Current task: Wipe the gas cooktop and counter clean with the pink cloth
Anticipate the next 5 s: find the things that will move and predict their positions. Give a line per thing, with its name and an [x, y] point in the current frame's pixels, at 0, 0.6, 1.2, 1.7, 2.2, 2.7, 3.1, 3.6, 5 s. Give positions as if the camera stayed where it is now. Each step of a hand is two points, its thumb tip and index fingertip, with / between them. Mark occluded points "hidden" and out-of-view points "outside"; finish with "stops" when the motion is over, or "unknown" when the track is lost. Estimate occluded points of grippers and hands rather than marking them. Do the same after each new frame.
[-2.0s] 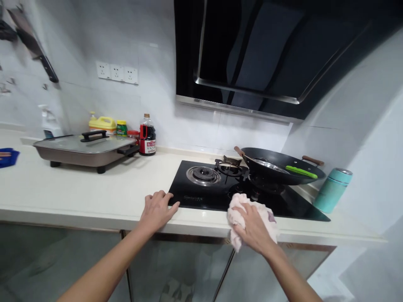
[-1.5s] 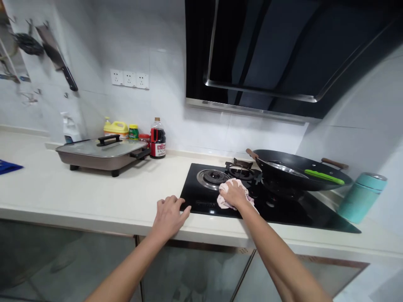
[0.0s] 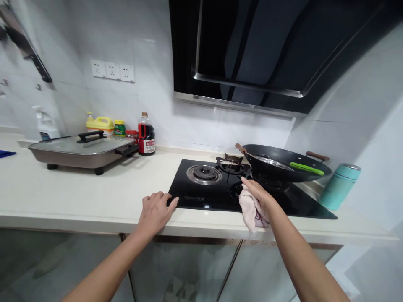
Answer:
pink cloth: [252, 209] [255, 211] [215, 208] [207, 202] [215, 186] [241, 182] [248, 182] [261, 187] [235, 206]
right hand: [242, 177]/[240, 184] [237, 189]/[241, 186] [199, 205]/[195, 193] [204, 221]/[198, 190] [219, 192]/[211, 183] [244, 186]/[240, 182] [252, 185]/[249, 180] [266, 190]/[263, 188] [227, 208]/[229, 198]

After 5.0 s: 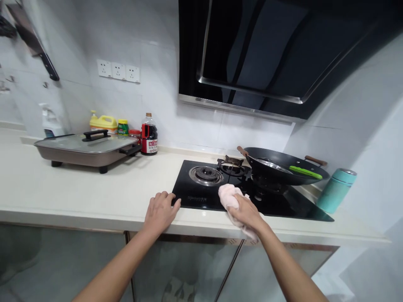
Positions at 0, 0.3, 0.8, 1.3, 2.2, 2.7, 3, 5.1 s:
pink cloth: [237, 207] [220, 198] [207, 211] [323, 227] [216, 223] [300, 239] hidden [190, 235]
left hand: [178, 200]/[175, 200] [178, 198]/[175, 199] [168, 191]/[168, 199] [174, 193]/[171, 203] [173, 194]/[170, 201] [175, 194]/[171, 201] [178, 194]/[174, 201] [195, 245]/[196, 220]
right hand: [229, 209]/[231, 199] [207, 202]/[211, 188] [212, 220]/[210, 216] [323, 218]/[329, 226] [214, 243]/[214, 224] [308, 251]/[306, 240] unknown

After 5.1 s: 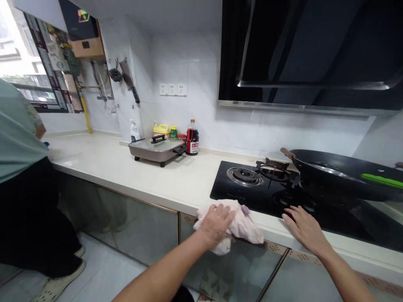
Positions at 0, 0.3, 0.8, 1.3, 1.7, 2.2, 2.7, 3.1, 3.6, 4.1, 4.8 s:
pink cloth: [229, 224] [175, 212] [186, 214] [206, 228] [188, 170] [187, 183] [185, 188] [176, 178] [205, 168] [197, 193] [189, 173]
left hand: [234, 234]/[235, 213] [174, 212]/[179, 193] [190, 218]/[192, 199] [214, 206]/[211, 206] [192, 146]/[188, 145] [193, 173]/[184, 173] [195, 193]/[193, 183] [186, 180]/[182, 173] [213, 170]/[211, 167] [202, 196]/[204, 192] [200, 173]/[197, 169]

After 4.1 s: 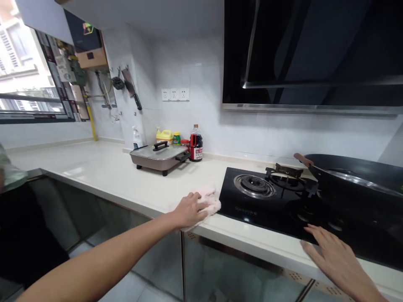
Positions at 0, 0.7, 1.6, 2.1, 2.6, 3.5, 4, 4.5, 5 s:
pink cloth: [201, 206] [193, 183] [228, 182] [263, 200] [277, 196] [258, 213] [213, 201] [241, 209] [293, 235]
left hand: [207, 210]/[209, 205] [204, 183]/[201, 177] [237, 188]/[236, 182] [284, 214]/[283, 206] [294, 206]/[292, 194] [268, 225]/[271, 212] [220, 199]/[220, 193] [253, 214]/[253, 207] [329, 265]/[320, 249]
right hand: [304, 242]/[304, 230] [304, 240]/[303, 230] [304, 238]/[303, 228] [300, 236]/[302, 228] [300, 235]/[302, 228] [307, 234]/[304, 232] [305, 234]/[303, 230] [311, 230]/[310, 221] [339, 233]/[333, 223]

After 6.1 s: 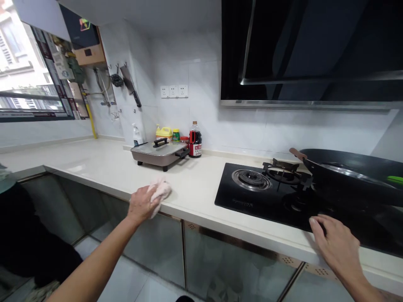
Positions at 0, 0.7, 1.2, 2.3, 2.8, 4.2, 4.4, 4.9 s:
pink cloth: [157, 195] [204, 212] [258, 227] [308, 241] outside [367, 225] [340, 214] [308, 195]
left hand: [158, 197]/[158, 189] [218, 228]/[208, 207] [261, 263]/[261, 226] [215, 195]/[214, 198] [218, 197]/[215, 198] [218, 198]/[217, 199] stops
right hand: [311, 221]/[310, 221] [306, 220]/[305, 221] [279, 234]/[279, 221] [307, 253]/[308, 233] outside [354, 212]/[360, 211] [333, 199]/[336, 199] [303, 193]/[297, 187]

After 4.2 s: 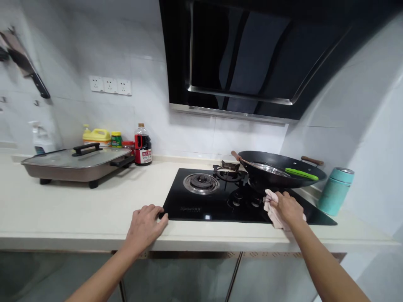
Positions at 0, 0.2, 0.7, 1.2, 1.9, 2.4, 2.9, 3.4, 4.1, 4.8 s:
pink cloth: [280, 209] [265, 204] [245, 193] [247, 201] [251, 221] [255, 219] [247, 191] [247, 203] [290, 213] [182, 219]
right hand: [272, 200]/[276, 199] [261, 193]/[263, 192] [242, 191]/[239, 187] unknown

